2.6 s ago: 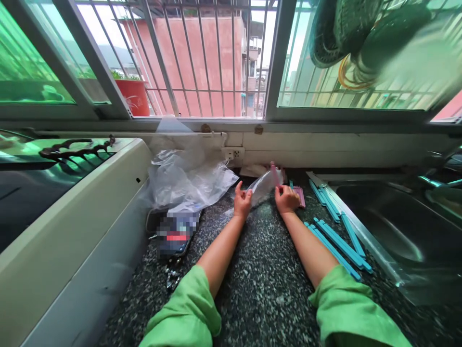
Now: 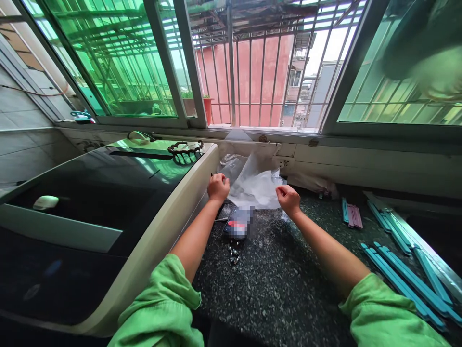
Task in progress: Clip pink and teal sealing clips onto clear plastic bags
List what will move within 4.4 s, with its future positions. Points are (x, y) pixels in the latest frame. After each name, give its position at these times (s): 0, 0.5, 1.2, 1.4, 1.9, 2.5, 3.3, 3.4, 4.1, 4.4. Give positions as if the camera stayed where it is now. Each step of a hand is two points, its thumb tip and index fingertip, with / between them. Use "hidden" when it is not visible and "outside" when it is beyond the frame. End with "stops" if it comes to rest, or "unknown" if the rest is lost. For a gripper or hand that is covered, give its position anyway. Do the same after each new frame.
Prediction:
clear zip bag: (249, 175) (246, 168) (248, 167) (249, 167) (256, 169) (330, 192) (353, 267) (350, 264) (309, 240) (314, 243)
left hand: (226, 179)/(227, 180) (225, 168)/(225, 163) (226, 166)/(227, 162) (228, 161)/(229, 161) (254, 184)/(253, 187) (274, 189)/(273, 180) (325, 260)/(317, 246) (323, 252)/(314, 249) (289, 225)/(284, 229) (288, 233)/(283, 229)
right hand: (276, 188)/(274, 191) (265, 190)/(262, 194) (260, 200)/(258, 193) (277, 197)/(275, 195) (275, 173)/(273, 176) (368, 211)/(362, 213) (410, 252)/(412, 259) (405, 248)/(403, 250) (343, 238)/(343, 240) (348, 240)/(347, 242)

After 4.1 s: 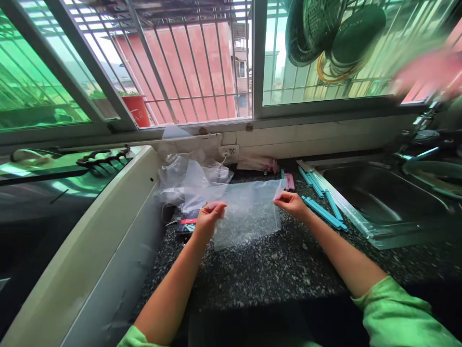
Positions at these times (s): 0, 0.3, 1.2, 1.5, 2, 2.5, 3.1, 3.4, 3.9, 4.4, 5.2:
clear zip bag: (247, 212) (252, 213) (262, 251) (265, 243) (254, 238) (265, 215) (263, 231) (255, 267) (247, 258) (250, 258) (249, 262)
left hand: (225, 205)/(225, 209) (228, 212)/(228, 210) (237, 219)/(242, 221) (264, 227)/(258, 236) (256, 221)/(257, 222) (245, 222)/(244, 225) (255, 227)/(249, 235) (257, 218)/(254, 226) (248, 210)/(247, 219) (251, 213)/(247, 218) (255, 218)/(249, 221)
right hand: (272, 201)/(275, 203) (276, 201)/(278, 203) (280, 209)/(280, 212) (281, 206)/(278, 204) (276, 211)/(278, 212) (286, 192)/(288, 197) (281, 198)/(283, 202) (263, 219)/(265, 224) (265, 221)/(269, 224) (265, 220)/(270, 226) (265, 222)/(271, 228)

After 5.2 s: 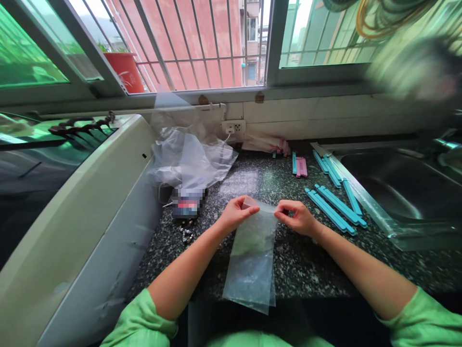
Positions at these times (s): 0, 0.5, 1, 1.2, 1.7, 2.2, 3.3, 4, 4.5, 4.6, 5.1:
clear zip bag: (252, 255) (257, 268) (254, 246) (252, 235) (251, 236) (249, 234) (246, 232) (240, 239) (242, 241) (242, 241) (243, 237)
teal sealing clip: (294, 164) (294, 164) (294, 164) (294, 164) (294, 164) (295, 169) (263, 189) (254, 199) stops
left hand: (262, 208)/(254, 210) (268, 215)/(255, 218) (258, 206)/(255, 206) (254, 202)/(249, 207) (252, 201)/(247, 206) (250, 200)/(246, 205) (248, 199)/(249, 201) (243, 202)/(240, 205) (248, 195)/(242, 205) (249, 196)/(243, 205) (238, 186)/(240, 200)
right hand: (274, 213)/(279, 219) (269, 217)/(275, 224) (278, 204)/(281, 211) (280, 197)/(280, 202) (290, 172)/(294, 173) (286, 177)/(295, 176) (276, 202)/(281, 205) (272, 207)/(274, 213) (270, 211)/(273, 206) (271, 210)/(274, 208) (274, 207)/(274, 206)

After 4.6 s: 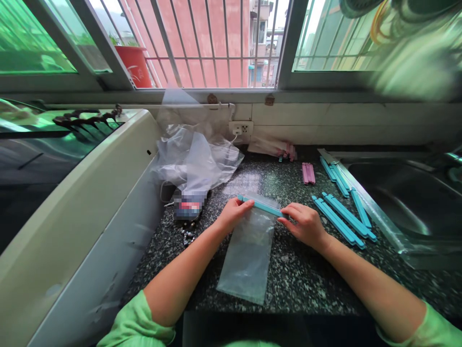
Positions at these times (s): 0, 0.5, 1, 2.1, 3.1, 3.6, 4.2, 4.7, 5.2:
clear zip bag: (248, 249) (250, 245) (249, 245) (253, 248) (245, 241) (245, 241) (249, 240) (256, 244) (254, 239)
teal sealing clip: (261, 206) (263, 204) (261, 206) (263, 205) (290, 201) (291, 201) (305, 194) (292, 204) (285, 205)
left hand: (257, 201)/(249, 209) (246, 190)/(247, 205) (242, 187)/(243, 208) (247, 190)/(248, 206) (242, 186)/(244, 202) (243, 187)/(243, 203) (256, 202)/(254, 202) (257, 201)/(254, 206) (254, 199)/(250, 203)
right hand: (278, 217)/(280, 215) (281, 214)/(281, 212) (280, 216)/(280, 214) (283, 212)/(279, 210) (289, 204)/(290, 201) (291, 202)/(292, 199) (299, 194)/(302, 193) (288, 206)/(292, 202) (286, 210)/(290, 202)

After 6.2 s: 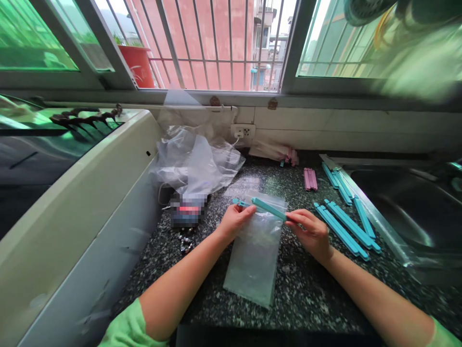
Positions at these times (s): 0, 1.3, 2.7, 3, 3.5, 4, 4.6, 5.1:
clear zip bag: (256, 251) (259, 249) (271, 228) (258, 243) (256, 247) (256, 234) (270, 162) (276, 146)
teal sealing clip: (267, 208) (261, 209) (282, 195) (267, 206) (266, 212) (262, 201) (289, 157) (295, 155)
left hand: (257, 208)/(250, 215) (254, 203)/(249, 209) (267, 226)/(254, 235) (265, 214)/(262, 212) (260, 208)/(256, 213) (261, 213)/(256, 213) (255, 169)/(253, 171) (266, 163)/(255, 149)
right hand: (288, 222)/(284, 217) (285, 219)/(283, 211) (296, 208)/(297, 209) (283, 218)/(285, 222) (277, 225)/(280, 227) (279, 213)/(281, 210) (290, 171)/(293, 175) (293, 158)/(296, 164)

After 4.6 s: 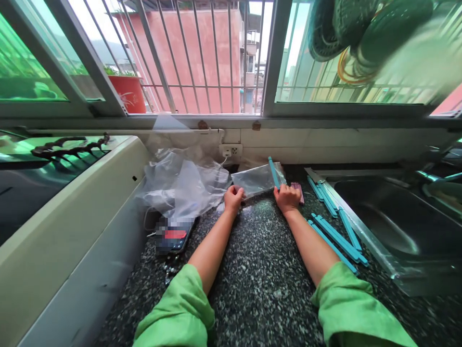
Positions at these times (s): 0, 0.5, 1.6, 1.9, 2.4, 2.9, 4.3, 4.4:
clear zip bag: (257, 179) (262, 163) (260, 173) stops
large crinkled translucent plastic bag: (189, 189) (189, 189) (189, 189) (192, 194) (185, 227) (225, 285) (282, 290) (283, 290)
left hand: (243, 187)/(241, 189) (253, 180)/(243, 166) (188, 186)/(182, 183) (183, 197)/(184, 201) (181, 268)/(191, 264) (178, 323)/(185, 319) (243, 340)/(247, 309) (244, 341)/(248, 309)
right hand: (276, 187)/(279, 190) (278, 174)/(282, 179) (264, 178)/(265, 176) (225, 178)/(227, 176) (232, 205)/(234, 201) (272, 255)/(281, 252) (333, 273)/(342, 285) (332, 263)/(337, 273)

